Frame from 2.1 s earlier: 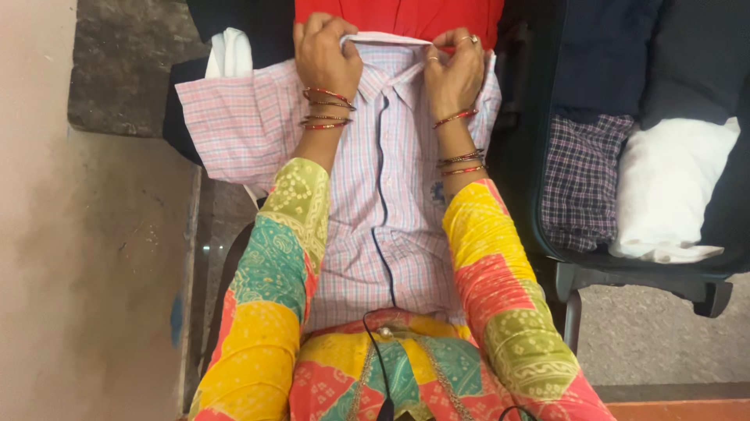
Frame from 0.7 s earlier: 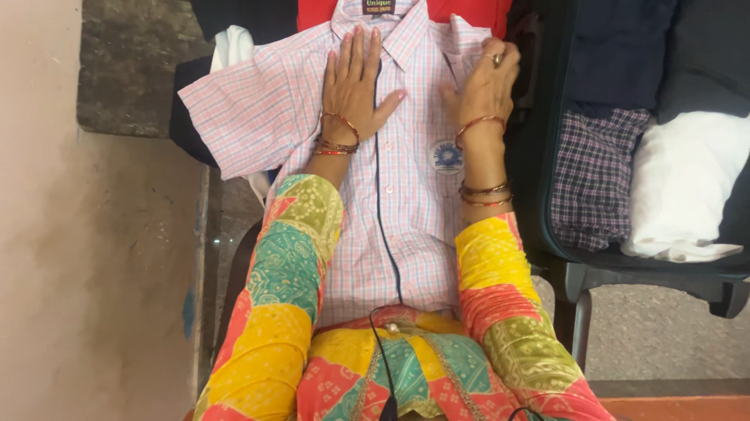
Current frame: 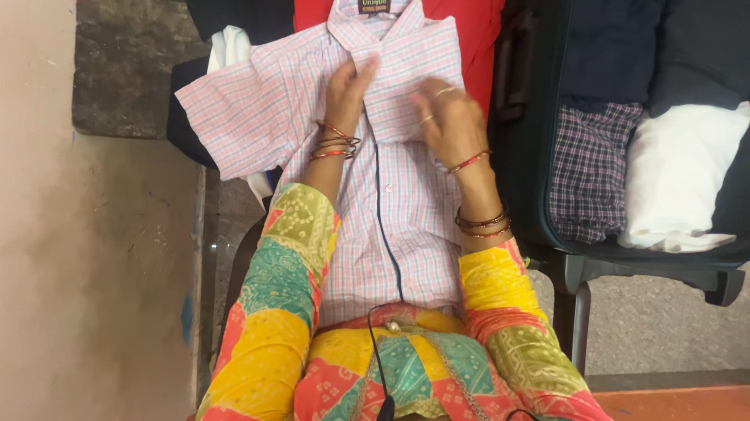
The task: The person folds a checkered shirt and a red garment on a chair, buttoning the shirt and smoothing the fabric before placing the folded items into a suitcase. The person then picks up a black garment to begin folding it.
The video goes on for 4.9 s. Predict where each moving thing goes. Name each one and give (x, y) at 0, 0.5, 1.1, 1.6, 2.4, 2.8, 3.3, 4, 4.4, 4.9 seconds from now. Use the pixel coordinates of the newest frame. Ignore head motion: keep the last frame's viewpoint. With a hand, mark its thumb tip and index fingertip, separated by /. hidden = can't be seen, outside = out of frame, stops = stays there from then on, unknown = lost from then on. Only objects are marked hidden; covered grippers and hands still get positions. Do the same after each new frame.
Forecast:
pink checkered shirt: (384, 164) (389, 158) (388, 159) (380, 158) (380, 158) (380, 158) (380, 158) (380, 158) (380, 158) (365, 158)
left hand: (372, 66)/(377, 60) (382, 82)/(358, 53) (368, 76)/(346, 54) (382, 97)/(368, 54) (370, 48)/(354, 10) outside (407, 82)/(394, 38) (405, 87)/(386, 32) (391, 105)/(379, 64) (241, 146)/(237, 146)
right hand: (415, 95)/(425, 82) (458, 55)/(487, 22) (403, 76)/(428, 34) (384, 84)/(396, 45) (380, 79)/(393, 35) (375, 77)/(388, 31) (378, 83)/(400, 30) (403, 160)/(462, 114) (395, 131)/(400, 87) (398, 131)/(409, 90)

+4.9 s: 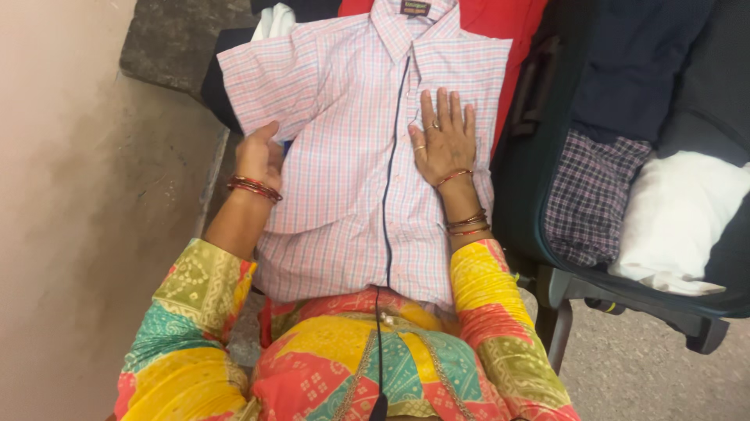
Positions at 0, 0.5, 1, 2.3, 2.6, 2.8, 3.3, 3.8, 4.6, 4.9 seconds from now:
pink checkered shirt: (377, 158) (381, 158) (389, 159) (409, 128) (421, 76) (406, 87) (406, 87) (406, 87) (393, 109) (393, 111)
left hand: (265, 126)/(260, 128) (244, 60)/(234, 49) (385, 94)/(372, 68) outside outside (416, 32)/outside (413, 95)/(386, 35) (388, 202)/(381, 140) (367, 195)/(377, 185) (376, 217)/(375, 188)
right hand: (413, 127)/(427, 91) (413, 130)/(429, 94) (410, 126)/(423, 92) (525, 22)/outside outside (451, 34)/(479, 3) (436, 81)/(457, 50) (413, 202)/(439, 151) (420, 236)/(428, 215) (445, 205)/(447, 205)

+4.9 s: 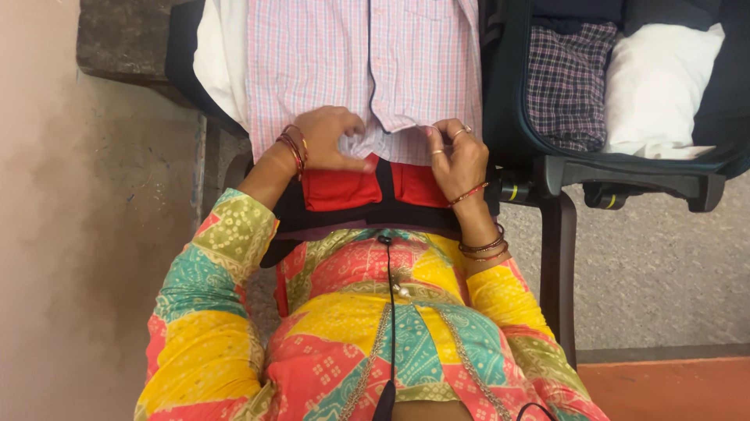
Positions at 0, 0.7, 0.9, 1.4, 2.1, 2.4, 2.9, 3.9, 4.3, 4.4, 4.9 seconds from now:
pink checkered shirt: (367, 64) (364, 61) (363, 62) (363, 62) (363, 62) (363, 63) (368, 68) (365, 50) (355, 60) (348, 64) (356, 76)
left hand: (363, 160)/(357, 131) (343, 126)/(349, 124) (353, 149)/(352, 136) (342, 152)/(353, 136) (363, 175)/(354, 169) (348, 167)/(325, 158) (407, 135)/(381, 141) (407, 108)/(422, 62) (340, 103)/(343, 86) (328, 107)/(330, 92) (323, 107)/(283, 73)
right hand: (430, 133)/(432, 134) (396, 168)/(399, 149) (401, 159)/(402, 149) (395, 166)/(409, 149) (382, 177)/(380, 166) (450, 149)/(465, 138) (444, 146)/(459, 127) outside outside outside outside

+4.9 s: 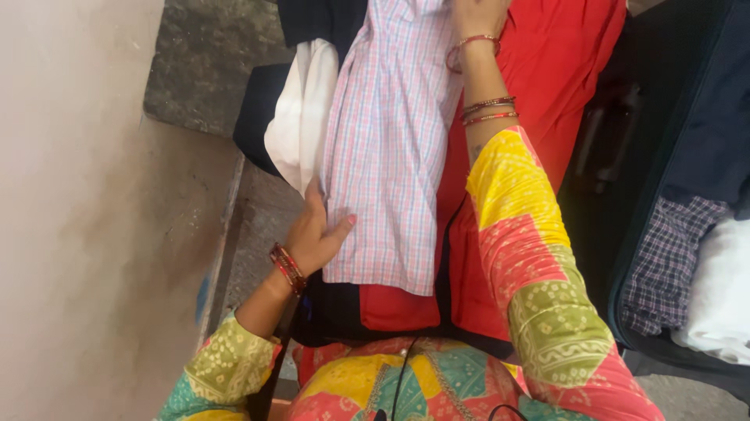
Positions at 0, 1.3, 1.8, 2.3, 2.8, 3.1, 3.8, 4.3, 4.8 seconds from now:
pink checkered shirt: (389, 134) (430, 144) (421, 172) (419, 180) (433, 220) (431, 214) (432, 220) (426, 200) (423, 198)
left hand: (350, 215)/(310, 171) (382, 209)/(388, 195) (380, 227)/(383, 209) (378, 229)/(387, 211) (387, 275)/(374, 228) (390, 300)/(377, 288) (417, 287)/(411, 242) (348, 243)/(360, 228) (343, 239)/(363, 232)
right hand: outside (416, 140)/(443, 92) (437, 258)/(472, 222) (463, 293)/(463, 280) (467, 321)/(477, 304) (478, 312)/(482, 307) (440, 286)/(456, 244) (468, 305)/(454, 277) (477, 291)/(454, 271)

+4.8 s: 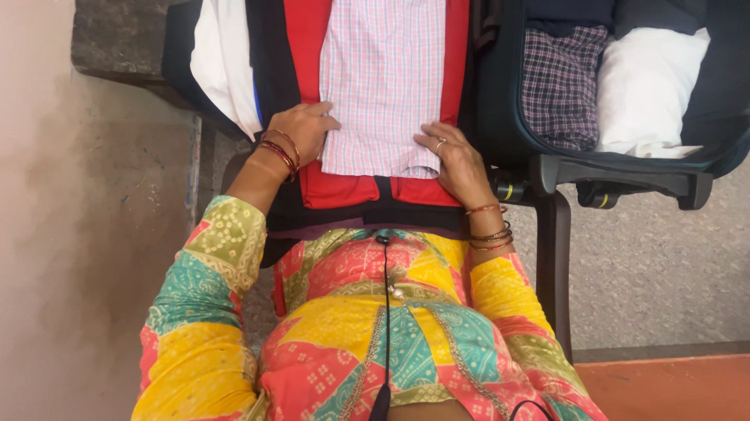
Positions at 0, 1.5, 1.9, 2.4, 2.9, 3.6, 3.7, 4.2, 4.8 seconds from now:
pink checkered shirt: (382, 72) (387, 59) (390, 60) (391, 59) (381, 60) stops
left hand: (318, 135)/(335, 130) (351, 101)/(335, 74) (381, 117)/(368, 67) (343, 133)/(342, 99) (329, 115)/(325, 115) (333, 126)/(325, 112) (334, 119)/(323, 109) (322, 91)/(312, 106) (382, 116)/(378, 68)
right hand: (442, 159)/(418, 138) (422, 116)/(433, 89) (390, 128)/(412, 86) (423, 140)/(424, 103) (418, 132)/(426, 114) (418, 129)/(417, 120) (420, 124)/(419, 121) (428, 103)/(429, 108) (404, 121)/(414, 83)

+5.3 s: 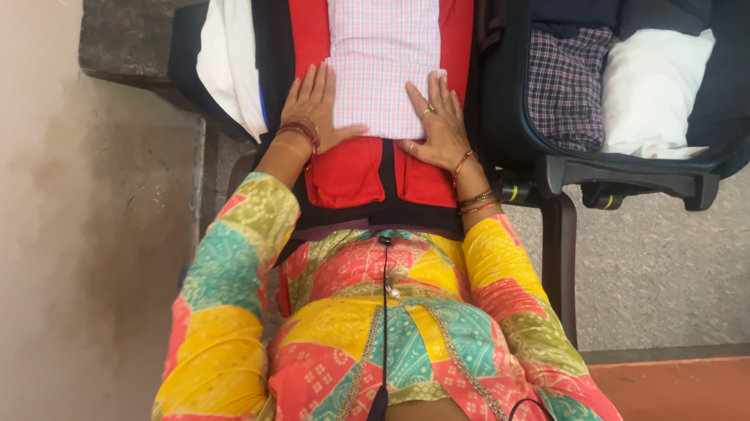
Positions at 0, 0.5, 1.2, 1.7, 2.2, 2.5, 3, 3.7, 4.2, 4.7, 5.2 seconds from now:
pink checkered shirt: (384, 64) (382, 57) (381, 68) (380, 64) (380, 61) (372, 67) (373, 88) (388, 103) (389, 91) stops
left hand: (364, 127)/(326, 66) (337, 118)/(341, 101) (338, 79)/(330, 65) (380, 108)/(367, 55) (353, 135)/(349, 95) (344, 126)/(345, 125) (335, 130)/(341, 124) (318, 127)/(340, 119) (343, 113)/(336, 98) (332, 91)/(319, 105) (336, 97)/(323, 100)
right hand: (402, 145)/(412, 83) (419, 126)/(419, 108) (435, 96)/(437, 83) (389, 116)/(405, 69) (400, 144)/(419, 82) (398, 148)/(424, 80) (400, 148)/(396, 120) (428, 133)/(421, 124) (425, 105)/(423, 120) (434, 97)/(433, 95) (422, 107)/(450, 80)

